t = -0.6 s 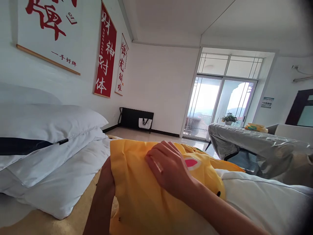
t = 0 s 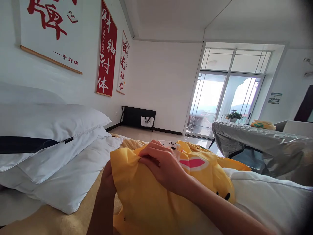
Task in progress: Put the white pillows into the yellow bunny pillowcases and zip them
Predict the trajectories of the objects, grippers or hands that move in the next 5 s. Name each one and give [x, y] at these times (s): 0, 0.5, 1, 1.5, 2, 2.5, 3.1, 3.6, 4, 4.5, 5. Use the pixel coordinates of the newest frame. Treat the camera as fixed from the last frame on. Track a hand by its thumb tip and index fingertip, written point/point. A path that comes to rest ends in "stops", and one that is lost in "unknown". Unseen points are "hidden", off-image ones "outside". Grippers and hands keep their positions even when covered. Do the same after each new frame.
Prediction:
yellow bunny pillowcase: [164, 193] [165, 187] [163, 182] [164, 180] [167, 181] [165, 181] [169, 174] [170, 178] stops
left hand: [124, 164]/[122, 169] [133, 157]/[131, 158] [135, 151]/[137, 157] [144, 162]/[146, 157] [145, 162]/[148, 162] [144, 153]/[143, 152] [149, 157]/[148, 156] [148, 158]/[148, 157] [138, 149]/[138, 151] [141, 149]/[139, 151] [138, 152]/[139, 152]
right hand: [140, 158]/[138, 164] [146, 149]/[146, 154] [157, 135]/[156, 140] [159, 133]/[158, 138] [160, 133]/[158, 137] [166, 135]/[162, 137] [152, 161]/[147, 162] [150, 160]/[151, 165] [148, 160]/[148, 163] [150, 159]/[149, 161] [147, 162]/[151, 166]

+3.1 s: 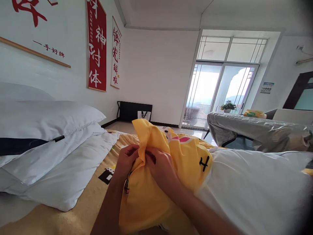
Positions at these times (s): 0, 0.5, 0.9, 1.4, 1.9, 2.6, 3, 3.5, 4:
yellow bunny pillowcase: [164, 166] [164, 171] [165, 170] [163, 170] [163, 172] [159, 171] [154, 166] [161, 166] [167, 137]
white pillow: [237, 186] [237, 186] [237, 186] [237, 186] [237, 186] [237, 186] [237, 186] [238, 206] [290, 206]
left hand: [143, 151]/[142, 150] [142, 152]/[143, 151] [132, 144]/[132, 146] [134, 144]/[133, 146] [132, 146]/[134, 147] [148, 154]/[145, 158] [139, 150]/[137, 154] [140, 150]/[141, 150] [159, 95]/[145, 107]
right hand: [146, 155]/[141, 157] [144, 154]/[145, 159] [143, 154]/[143, 157] [145, 153]/[144, 155] [141, 157]/[145, 160] [143, 142]/[148, 147] [175, 139]/[173, 139] [215, 163]/[218, 166] [252, 129]/[267, 135]

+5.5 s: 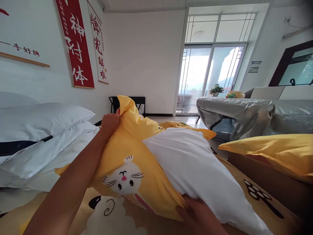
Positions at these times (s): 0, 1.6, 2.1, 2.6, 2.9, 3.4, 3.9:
yellow bunny pillowcase: [130, 157] [142, 157] [127, 166] [110, 177] [98, 184] [107, 174] [127, 137]
white pillow: [191, 166] [193, 158] [179, 171] [164, 186] [171, 185] [177, 185] [183, 172]
right hand: [179, 204]/[179, 210] [187, 189]/[187, 187] [196, 196]/[190, 193] [165, 178]/[160, 159] [167, 207]/[160, 178] [157, 206]/[153, 202] [164, 183]/[156, 175]

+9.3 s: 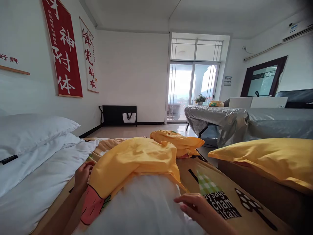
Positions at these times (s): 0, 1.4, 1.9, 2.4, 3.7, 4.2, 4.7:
yellow bunny pillowcase: [134, 160] [138, 202] [140, 188] [141, 178] hidden hidden [137, 181]
white pillow: [142, 206] [159, 228] stops
right hand: [182, 202]/[174, 199] outside unknown

